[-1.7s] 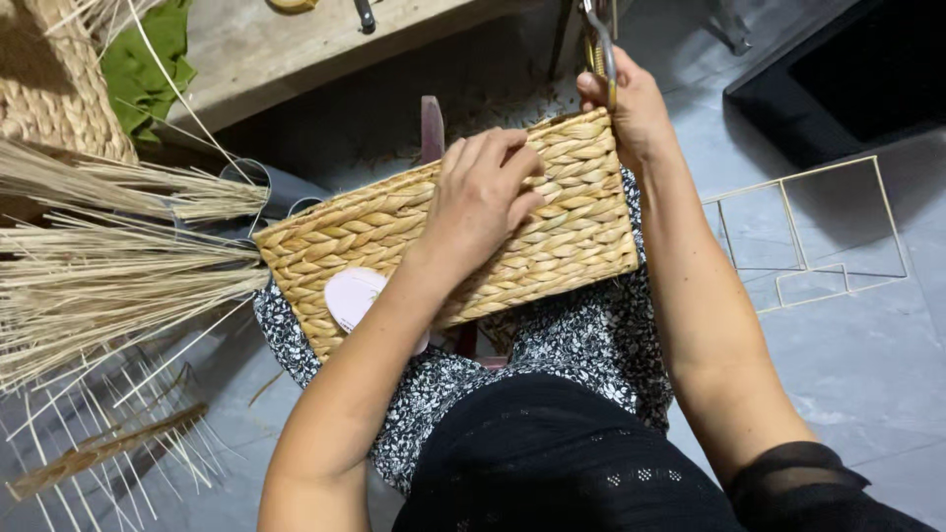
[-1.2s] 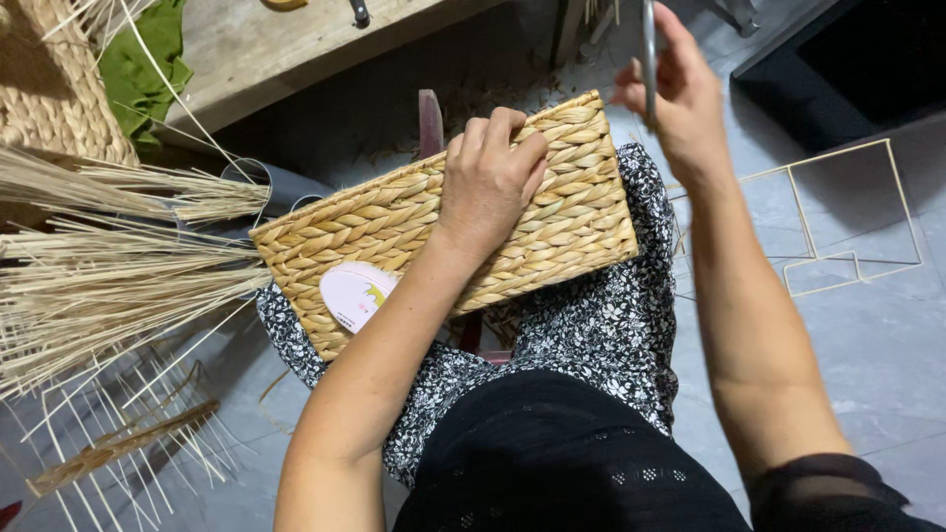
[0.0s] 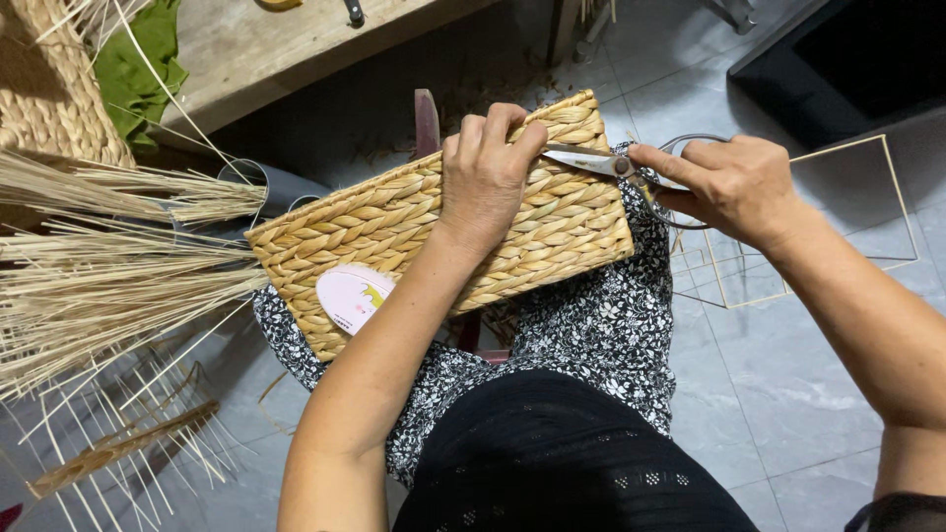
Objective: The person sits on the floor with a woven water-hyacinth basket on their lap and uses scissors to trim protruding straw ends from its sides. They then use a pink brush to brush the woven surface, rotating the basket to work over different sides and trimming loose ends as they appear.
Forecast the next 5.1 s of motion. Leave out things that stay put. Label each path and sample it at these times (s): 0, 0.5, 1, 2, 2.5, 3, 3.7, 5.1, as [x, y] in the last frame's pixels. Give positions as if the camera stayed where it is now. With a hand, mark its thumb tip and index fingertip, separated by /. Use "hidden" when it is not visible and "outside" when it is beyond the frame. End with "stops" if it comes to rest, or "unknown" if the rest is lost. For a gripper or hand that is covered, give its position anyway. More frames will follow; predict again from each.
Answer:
woven water-hyacinth basket: [440, 225] [442, 219] [435, 210] [435, 210] [435, 210] [435, 210] [433, 208] [403, 204]
metal scissors: [624, 166] [696, 150] [683, 210] [670, 116] outside outside outside outside
pink oval brush: [356, 299] [356, 299] [356, 299] [356, 299] [356, 299] [356, 299] [313, 286] [534, 78]
left hand: [534, 146]/[536, 135] [501, 104]/[493, 111] [592, 304]/[593, 289] [435, 385]/[449, 403] [361, 353]/[377, 356] [370, 345]/[384, 342] [292, 269]/[282, 237] [293, 264]/[282, 234]
right hand: [657, 193]/[636, 150] [680, 194]/[700, 140] [676, 246]/[686, 204] [659, 160]/[671, 113] outside outside [345, 327]/[290, 275] [526, 111]/[538, 36]

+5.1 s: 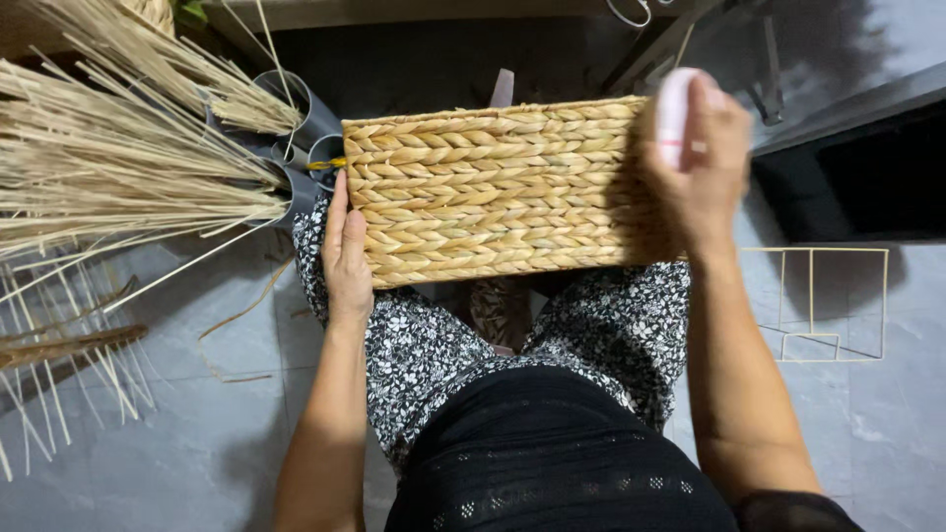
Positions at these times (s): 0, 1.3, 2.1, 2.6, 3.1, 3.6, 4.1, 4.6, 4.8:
woven water-hyacinth basket: [510, 195] [534, 201] [522, 213] stops
metal scissors: [633, 9] [633, 9] [633, 9] [663, 73] [692, 135] [720, 195] [699, 188] [694, 185] [691, 187]
pink oval brush: [677, 118] [654, 224] [633, 251] stops
left hand: [357, 216]/[346, 179] [385, 188]/[378, 151] [608, 167]/[607, 156] [605, 177]/[613, 160] [604, 173]/[612, 159] [603, 173]/[614, 162] [603, 171]/[613, 163] [600, 167]/[613, 160] [597, 166]/[609, 162]
right hand: [652, 144]/[700, 82] [629, 259]/[665, 199] [675, 15]/outside unknown

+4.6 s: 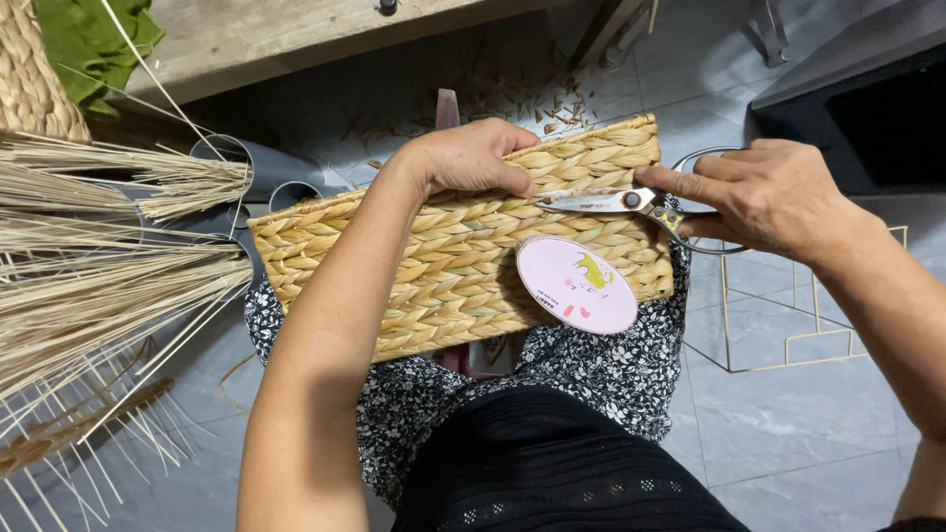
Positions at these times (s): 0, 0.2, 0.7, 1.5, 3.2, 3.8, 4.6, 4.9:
woven water-hyacinth basket: [466, 244] [465, 244] [466, 246] [466, 246] [471, 241] [483, 241] stops
metal scissors: [637, 199] [636, 201] [636, 205] [634, 205] outside stops
pink oval brush: [576, 285] [576, 285] [576, 285] [576, 285] [576, 285] [583, 260] [671, 236] [385, 341]
left hand: [532, 194]/[550, 180] [530, 193]/[546, 182] [527, 186]/[538, 187] [529, 181]/[531, 188] [543, 197]/[536, 151] [372, 176]/[360, 190] [384, 185]/[382, 185] [375, 186]/[372, 189]
right hand: [684, 228]/[644, 169] [684, 231]/[645, 172] [680, 238]/[641, 174] [676, 238]/[640, 178] [602, 14]/outside [555, 300]/[592, 228] [626, 259]/[695, 204] [393, 378]/[379, 321]

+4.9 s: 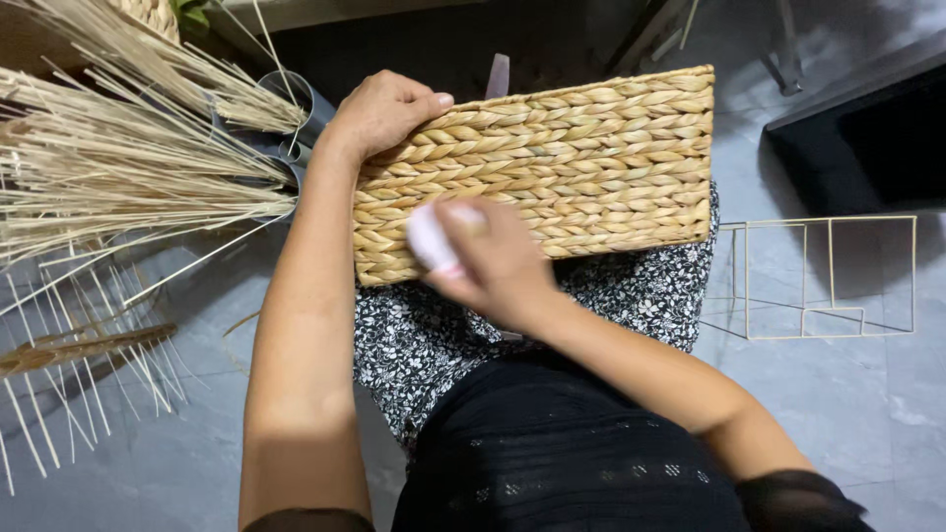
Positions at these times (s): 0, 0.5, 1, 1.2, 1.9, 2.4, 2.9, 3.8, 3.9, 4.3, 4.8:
pink oval brush: [435, 242] [713, 193] [407, 212] [607, 119] [488, 114] [524, 111] [532, 129] [535, 201] [647, 181] [491, 231] [736, 202]
left hand: [446, 100]/[437, 112] [448, 99]/[439, 117] [441, 103]/[433, 121] [444, 93]/[436, 126] [416, 58]/[430, 63] [349, 45]/[393, 50] [361, 58]/[391, 58] [373, 75]/[392, 68] [373, 72]/[392, 65] [394, 87]/[392, 79] [435, 79]/[424, 74]
right hand: [439, 276]/[441, 208] [671, 213]/[740, 150] [411, 258]/[405, 178] [582, 151]/[620, 76] [478, 156]/[496, 68] [500, 145]/[538, 64] [507, 170]/[540, 82] [517, 232]/[534, 150] [619, 210]/[662, 133] [491, 266]/[508, 188] [715, 209]/[780, 159]

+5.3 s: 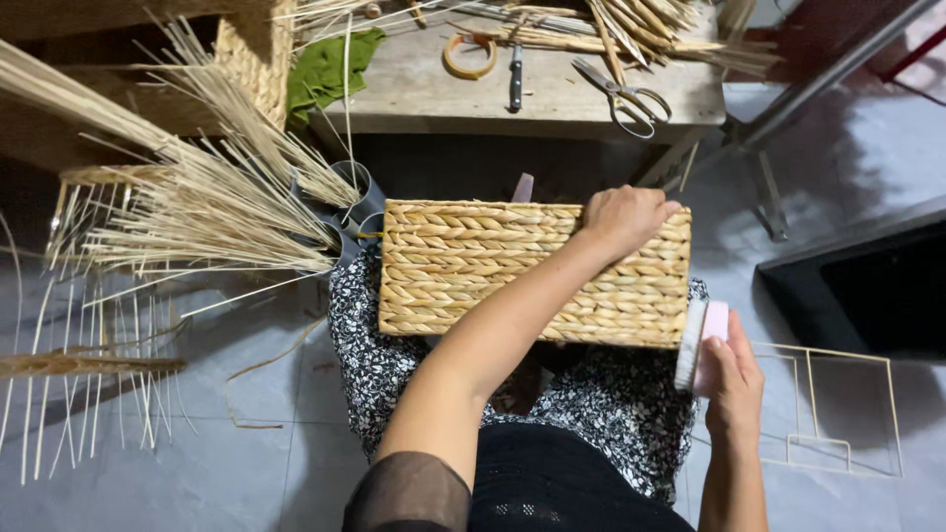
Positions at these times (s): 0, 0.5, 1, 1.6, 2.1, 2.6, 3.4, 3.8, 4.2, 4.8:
woven water-hyacinth basket: [535, 273] [545, 281] [583, 317] [565, 369] [562, 372] [557, 372] [566, 371] [565, 371] [575, 377] [568, 364]
pink oval brush: [705, 346] [760, 323] [730, 364] [782, 399] [509, 424] [577, 418] [613, 393] [496, 406] [761, 393] [531, 447]
left hand: [680, 205]/[659, 214] [670, 204]/[641, 229] [451, 225]/[459, 254] [452, 310]/[454, 329] [443, 315]/[447, 338] [443, 312]/[444, 340] [455, 311]/[454, 338] [440, 312]/[441, 336] [457, 312]/[458, 336] [439, 300]/[447, 327]
right hand: [715, 341]/[727, 314] [788, 323]/[772, 291] [758, 362]/[727, 322] [769, 425]/[825, 372] [493, 440]/[514, 413] [548, 426]/[613, 401] [582, 404]/[660, 374] [477, 436]/[517, 383] [704, 400]/[806, 375] [514, 473]/[552, 427]

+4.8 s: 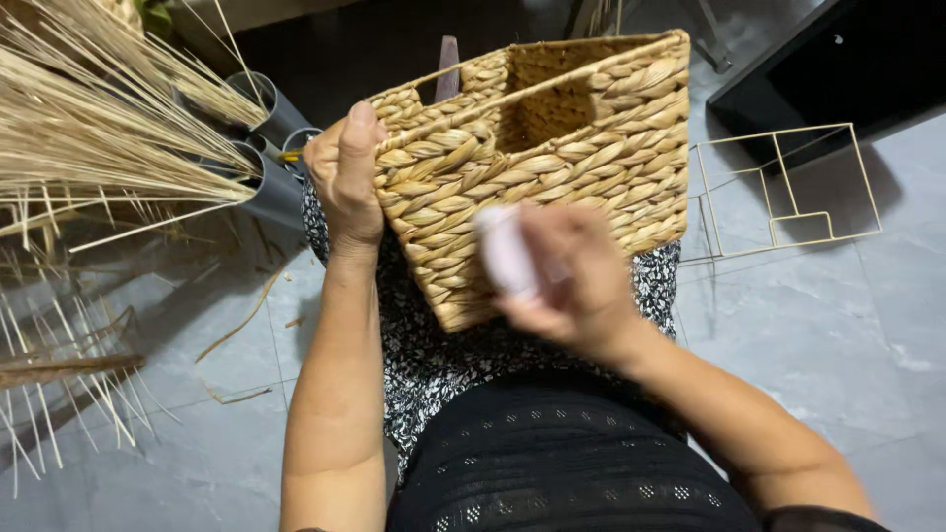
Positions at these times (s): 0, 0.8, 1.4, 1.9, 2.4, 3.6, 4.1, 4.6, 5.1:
pink oval brush: [510, 254] [440, 308] [600, 232] [569, 223] [667, 187] [667, 194] [669, 193] [653, 187] [431, 284]
left hand: [360, 112]/[384, 160] [343, 104]/[376, 144] [354, 107]/[386, 153] [377, 106]/[406, 141] [632, 514]/[669, 503] [662, 510]/[680, 495] outside/[678, 515] [386, 90]/[401, 93] [347, 93]/[378, 139]
right hand: [501, 295]/[526, 218] [446, 358]/[436, 293] [568, 260]/[626, 186] [554, 257]/[597, 175] [633, 216]/[709, 150] [631, 219]/[709, 144] [633, 217]/[712, 144] [605, 216]/[684, 145] [448, 320]/[433, 257]

